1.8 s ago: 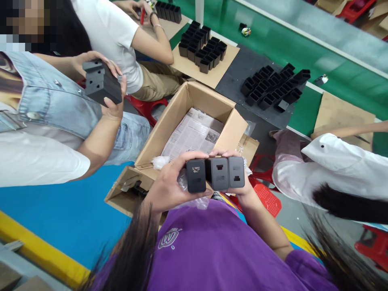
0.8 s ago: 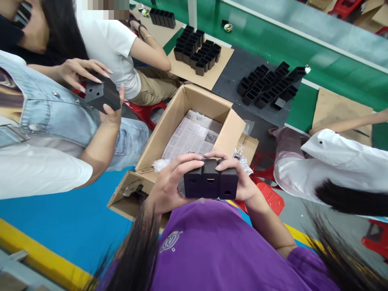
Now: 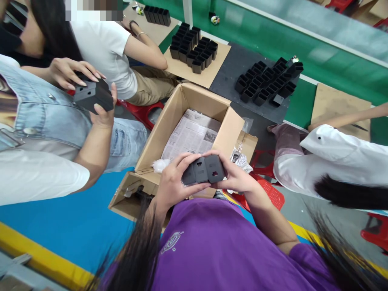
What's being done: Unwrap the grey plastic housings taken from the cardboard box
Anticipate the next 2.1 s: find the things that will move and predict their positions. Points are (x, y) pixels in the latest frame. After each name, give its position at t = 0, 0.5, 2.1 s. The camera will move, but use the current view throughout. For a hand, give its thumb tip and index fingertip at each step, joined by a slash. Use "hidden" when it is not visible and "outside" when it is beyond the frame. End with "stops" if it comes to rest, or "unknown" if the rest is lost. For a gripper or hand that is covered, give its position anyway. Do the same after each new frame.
bunch of three grey plastic housings: (204, 171) (204, 171) (186, 164)
left hand: (208, 183)/(200, 156) (208, 183)/(201, 155) (186, 172)/(184, 155)
right hand: (208, 187)/(204, 157) (207, 188)/(204, 159) (195, 160)/(191, 158)

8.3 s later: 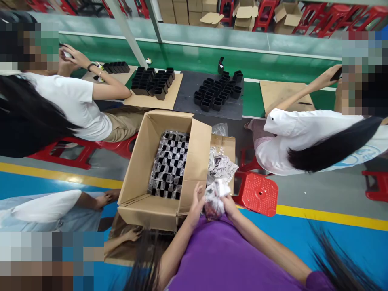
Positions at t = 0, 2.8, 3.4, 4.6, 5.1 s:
left hand: (208, 198)/(202, 185) (188, 206)/(190, 201) (187, 207)/(190, 202) (181, 184)/(179, 184) (175, 180)/(174, 178)
right hand: (215, 195)/(212, 187) (179, 168)/(173, 163) (175, 182)/(174, 183) (178, 171)/(176, 172) (177, 173)/(177, 173)

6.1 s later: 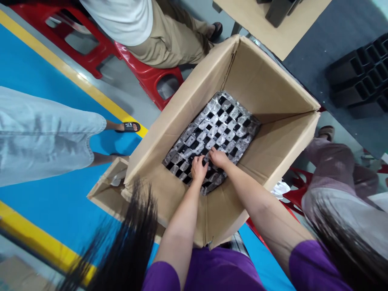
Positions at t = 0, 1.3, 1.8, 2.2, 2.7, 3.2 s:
clear plastic wrappers: hidden (212, 159) (216, 156) (218, 145) (220, 143) (221, 129)
left hand: (206, 163)/(205, 157) (208, 153)/(206, 146) (208, 154)/(206, 145) (208, 152)/(206, 145) (208, 149)/(208, 138) (200, 143)/(201, 137)
right hand: (209, 156)/(208, 156) (210, 145)/(210, 147) (215, 139)/(214, 139) (216, 129)/(219, 126) (214, 126)/(215, 128) (224, 111)/(224, 116)

